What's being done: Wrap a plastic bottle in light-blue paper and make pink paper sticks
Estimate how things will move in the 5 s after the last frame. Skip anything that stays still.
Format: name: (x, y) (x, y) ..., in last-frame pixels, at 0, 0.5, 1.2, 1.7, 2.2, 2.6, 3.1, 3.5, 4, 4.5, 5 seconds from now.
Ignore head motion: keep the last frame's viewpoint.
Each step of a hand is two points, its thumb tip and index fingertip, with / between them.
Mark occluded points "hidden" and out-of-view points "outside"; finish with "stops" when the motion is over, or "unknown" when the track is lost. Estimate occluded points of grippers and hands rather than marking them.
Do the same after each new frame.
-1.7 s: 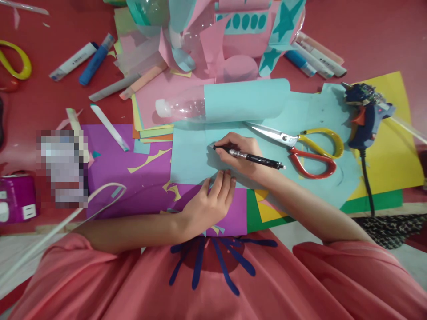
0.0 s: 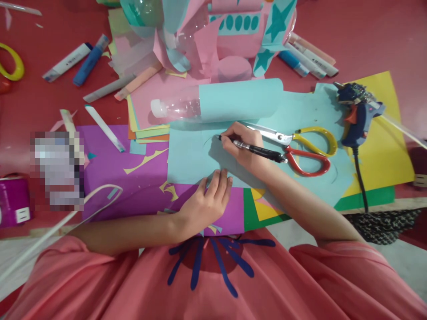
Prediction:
black pen: (251, 148) (256, 147) (269, 144) (279, 145) (282, 144) (282, 152) (235, 149) (239, 148) (262, 152) (257, 150) (256, 148)
small light-blue paper piece: (218, 155) (219, 154) (219, 152) (219, 152) (219, 153) (219, 153) (219, 155) (221, 154) (227, 155) stops
left hand: (223, 194)/(230, 179) (222, 194)/(230, 179) (224, 193)/(230, 179) (224, 194)/(230, 179) (222, 193)/(230, 179) (222, 194)/(230, 179) (221, 194)/(230, 179) (221, 190)/(229, 179) (219, 162)/(231, 152) (224, 169)/(235, 166) (227, 179)/(236, 170)
right hand: (221, 140)/(225, 145) (227, 138)/(230, 142) (236, 138)/(242, 143) (244, 141)/(249, 147) (245, 143)/(252, 149) (246, 132)/(236, 135) (225, 141)/(216, 127) (239, 140)/(229, 131) (246, 134)/(255, 124) (243, 132)/(253, 122) (246, 130)/(255, 121)

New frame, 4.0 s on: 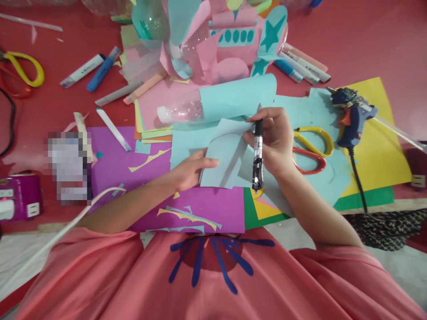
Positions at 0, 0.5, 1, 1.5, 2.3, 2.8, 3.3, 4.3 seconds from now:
black pen: (258, 149) (254, 148) (253, 147) (255, 146) (270, 148) (237, 167) stops
small light-blue paper piece: (226, 154) (228, 155) (229, 154) (228, 153) (219, 142) (223, 145) (224, 145) (217, 141)
large scissors with red and yellow handles: (298, 143) (298, 143) (298, 143) (298, 143) (298, 143) (298, 143) (298, 143) (288, 137)
left hand: (219, 160)/(230, 152) (224, 168)/(235, 165) (226, 177)/(235, 169) (227, 178)/(234, 172) (222, 167)/(234, 159) (225, 171)/(235, 164) (224, 172)/(238, 162) (222, 167)/(236, 158)
right hand: (243, 133)/(251, 124) (241, 132)/(250, 123) (244, 130)/(252, 122) (243, 132)/(253, 121) (258, 132)/(261, 121) (244, 127)/(245, 141) (236, 124)/(244, 139) (302, 161)/(297, 138)

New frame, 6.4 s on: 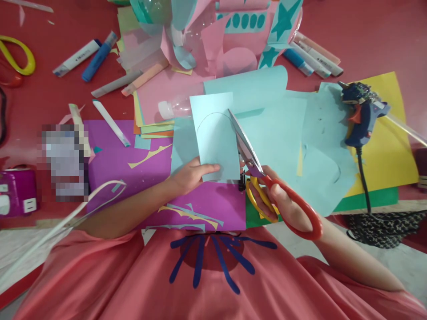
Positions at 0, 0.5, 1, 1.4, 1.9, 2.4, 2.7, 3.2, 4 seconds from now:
small light-blue paper piece: hidden (215, 137) (222, 143) (220, 141) (216, 142) (219, 130) (214, 134) (211, 130) (209, 138)
large scissors with red and yellow handles: (259, 172) (263, 173) (267, 171) (269, 168) (271, 167) (275, 163) (267, 166) (268, 167) (273, 163)
right hand: (269, 185)/(244, 179) (270, 184)/(252, 182) (293, 187)/(259, 188) (292, 183)/(260, 184) (293, 187)/(261, 181) (300, 178)/(260, 167) (289, 183)/(255, 178) (310, 190)/(254, 171) (311, 184)/(258, 172)

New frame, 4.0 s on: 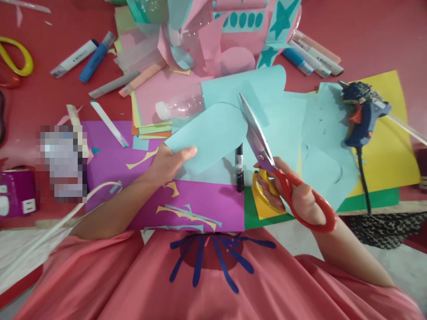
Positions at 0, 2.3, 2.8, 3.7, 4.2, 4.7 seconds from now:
small light-blue paper piece: (207, 139) hidden (183, 130) (187, 132) (185, 130) hidden
large scissors with red and yellow handles: (270, 164) (251, 176) (255, 177) hidden hidden (287, 164)
right hand: (309, 187)/(256, 173) (280, 195)/(250, 194) (277, 196)/(245, 187) unknown

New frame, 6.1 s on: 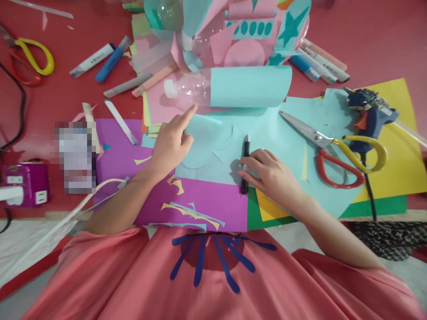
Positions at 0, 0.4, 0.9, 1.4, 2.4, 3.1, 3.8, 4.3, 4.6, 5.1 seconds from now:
black pen: (246, 164) (262, 143) (255, 138) stops
small light-blue paper piece: (202, 142) (202, 142) (200, 152) (192, 145) (188, 170) stops
plastic bottle wrapped in light-blue paper: (228, 87) (228, 87) (228, 87) (228, 87) (228, 87) (228, 87) (228, 87) (228, 87) (228, 87) (215, 60)
large pink paper sheet: (175, 105) (175, 105) (175, 105) (175, 105) (175, 105) (209, 102) (206, 98) (206, 95) (206, 94) (197, 91)
left hand: (184, 135)/(199, 112) (181, 134)/(195, 120) (191, 138)/(200, 122) (180, 128)/(190, 116) (196, 134)/(201, 122) (200, 126)/(212, 113) (162, 109)/(173, 109) (175, 124)/(180, 120) (196, 94)/(209, 103) (191, 97)/(206, 98)
right hand: (240, 171)/(238, 166) (264, 153)/(253, 147) (242, 140)/(233, 129) (228, 164)/(218, 160) (258, 134)/(245, 132) (233, 116)/(216, 102) (232, 105)/(218, 111) (225, 108)/(212, 110) (226, 104)/(211, 104) (215, 87)/(195, 61)

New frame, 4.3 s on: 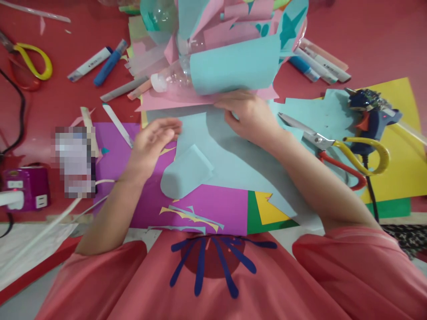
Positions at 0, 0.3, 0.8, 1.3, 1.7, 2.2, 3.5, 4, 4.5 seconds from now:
black pen: (253, 142) (253, 142) (253, 142) (253, 142) hidden hidden hidden (289, 168) (336, 132)
plastic bottle wrapped in light-blue paper: (216, 71) (216, 71) (213, 62) (211, 62) (212, 67) (205, 62) (200, 88) stops
large pink paper sheet: (204, 100) (204, 98) (194, 96) (200, 120) (207, 137) (218, 147) (211, 149) (192, 155) (216, 171)
left hand: (173, 128)/(178, 124) (194, 97)/(208, 106) (189, 101)/(204, 101) (193, 147)/(213, 154) (198, 163)/(217, 178) (214, 184)/(226, 203) (200, 188)/(204, 202) (183, 194)/(190, 206) (198, 204)/(204, 220)
right hand: (223, 111)/(211, 113) (224, 107)/(210, 107) (213, 90)/(193, 64) (217, 97)/(194, 63) (212, 110)/(190, 105) (177, 109)/(171, 107) (279, 138)/(264, 135) (290, 174)/(278, 165) (339, 145)/(345, 132)

